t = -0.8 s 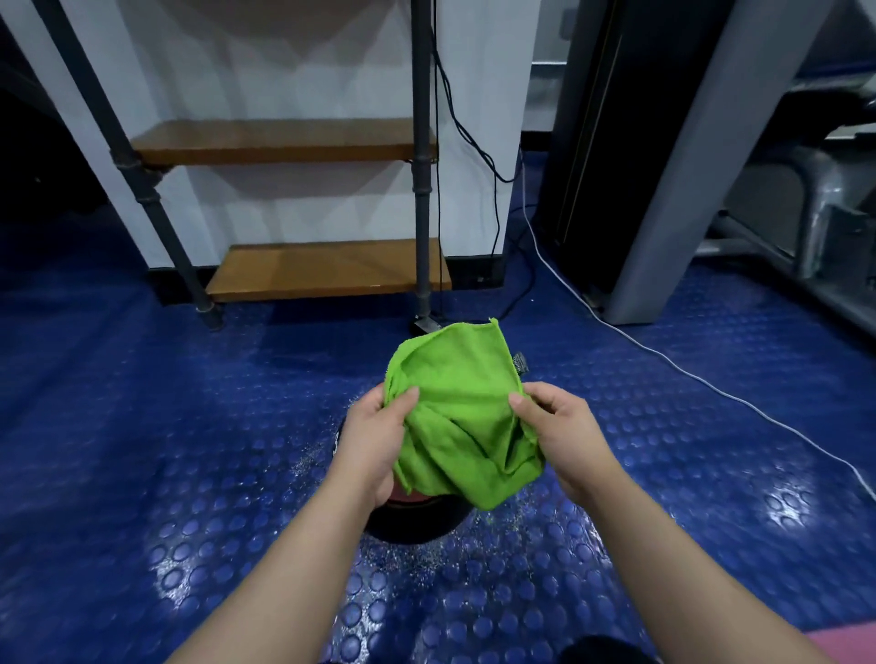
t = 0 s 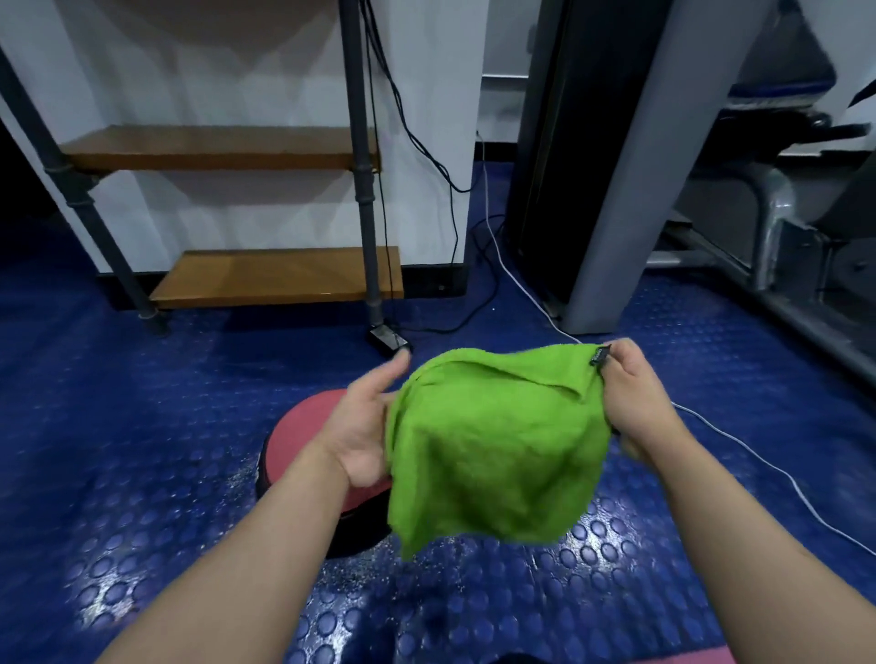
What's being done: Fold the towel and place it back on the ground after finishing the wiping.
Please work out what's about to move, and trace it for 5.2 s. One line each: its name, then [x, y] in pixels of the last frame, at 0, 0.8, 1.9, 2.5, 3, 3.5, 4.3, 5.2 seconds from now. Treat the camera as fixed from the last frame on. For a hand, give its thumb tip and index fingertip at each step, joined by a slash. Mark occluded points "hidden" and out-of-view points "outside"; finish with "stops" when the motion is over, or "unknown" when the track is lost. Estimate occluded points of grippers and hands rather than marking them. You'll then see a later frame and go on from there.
green towel: [495, 444] [563, 449] [570, 443] [551, 473] [571, 447] [566, 459] [548, 483] [549, 505]
left hand: [415, 354]/[461, 393] [488, 425]/[481, 382] [490, 413]/[511, 415] [509, 441]/[528, 442] [467, 392]/[477, 415] [497, 445]/[502, 423] [529, 460]/[538, 450] [547, 535]/[533, 490]
right hand: [602, 359]/[588, 365] [639, 429]/[643, 417] [662, 394]/[649, 413] [577, 424]/[573, 424] [651, 417]/[639, 431] [638, 447]/[629, 422] [583, 471]/[578, 455] [597, 516]/[576, 488]

